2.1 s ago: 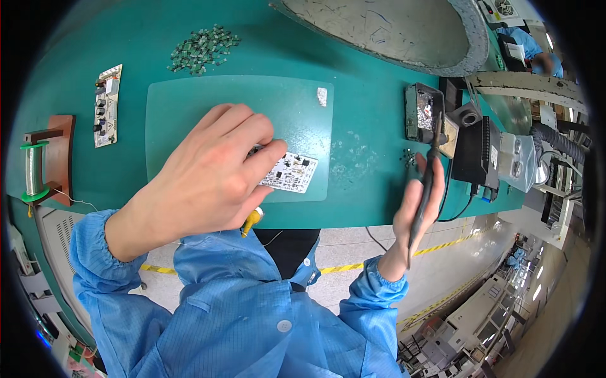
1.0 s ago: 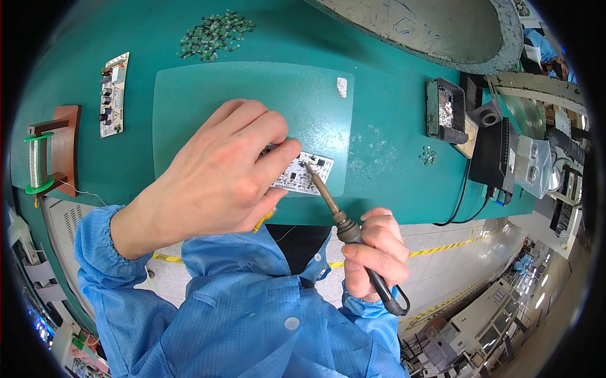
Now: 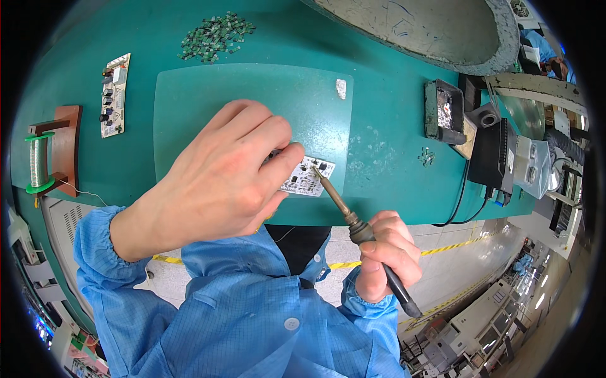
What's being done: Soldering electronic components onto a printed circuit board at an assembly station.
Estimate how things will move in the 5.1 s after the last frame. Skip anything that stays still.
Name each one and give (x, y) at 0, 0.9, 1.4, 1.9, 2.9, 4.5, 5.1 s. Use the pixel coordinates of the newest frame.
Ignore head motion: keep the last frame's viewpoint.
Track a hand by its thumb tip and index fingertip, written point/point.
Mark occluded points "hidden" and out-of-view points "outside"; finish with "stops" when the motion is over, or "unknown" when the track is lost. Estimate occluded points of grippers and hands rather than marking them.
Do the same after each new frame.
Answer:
soldering iron: (363, 235) (364, 229) (362, 227) (367, 232) (371, 234) (359, 231) (375, 231)
right hand: (357, 254)/(362, 245) (364, 246)/(367, 238) (365, 254)/(366, 238) (369, 256)/(372, 241) (374, 247)/(376, 243) (356, 247)/(360, 241) (384, 258)/(381, 240)

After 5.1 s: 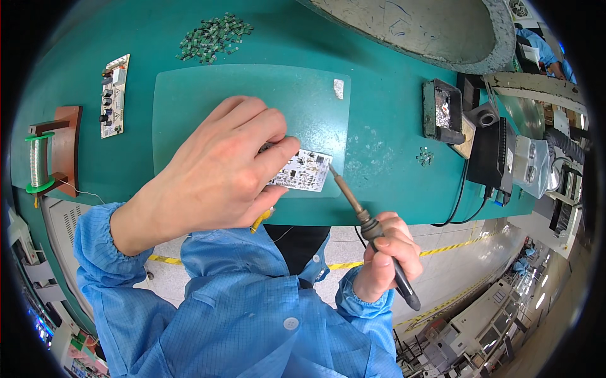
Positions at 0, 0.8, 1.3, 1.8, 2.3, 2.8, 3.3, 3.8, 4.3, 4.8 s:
white printed circuit board: (294, 168) (294, 158) (283, 150) (254, 141) (265, 144) (338, 193) (432, 267) (431, 264) (425, 276) (422, 279)
soldering iron: (373, 232) (444, 189) (490, 159) (484, 161) stops
small black brush: hidden hidden hidden hidden (489, 176) (492, 245) (443, 288) (424, 270) (418, 267) (427, 277)
left hand: (271, 188)/(296, 149) (266, 182)/(294, 134) (254, 170)/(279, 123) (237, 162)/(256, 122) (241, 164)/(261, 126) (306, 213)/(349, 175) (406, 275)/(454, 260) (414, 266)/(444, 262) (410, 277)/(439, 273) (406, 284)/(436, 274)
right hand: (382, 258)/(379, 240) (445, 202)/(458, 177) (501, 159)/(494, 152) (513, 214)/(514, 205) (486, 168)/(487, 165) (473, 245)/(494, 228) (440, 291)/(444, 284) (423, 274)/(414, 273) (417, 258)/(411, 269) (425, 278)/(417, 282)

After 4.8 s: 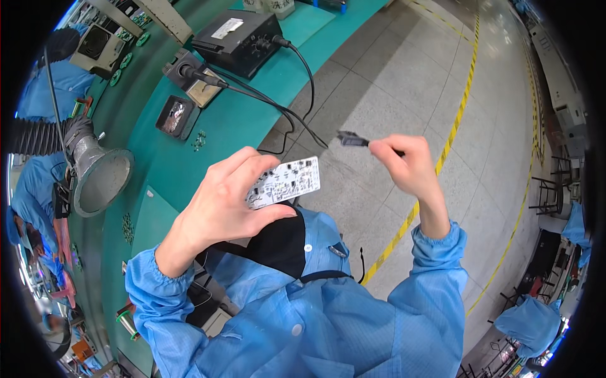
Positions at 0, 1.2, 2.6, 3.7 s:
white printed circuit board: (281, 183) (291, 159) (284, 194) (260, 164)
small black brush: (373, 146) (355, 142) (350, 176) (337, 155)
left hand: (283, 203)/(278, 166) (294, 177)/(285, 148) (289, 212)/(274, 174) (271, 180)/(248, 152)
right hand: (369, 150)/(376, 160) (357, 146)/(361, 157) (345, 180)/(358, 186) (331, 155)/(327, 162)

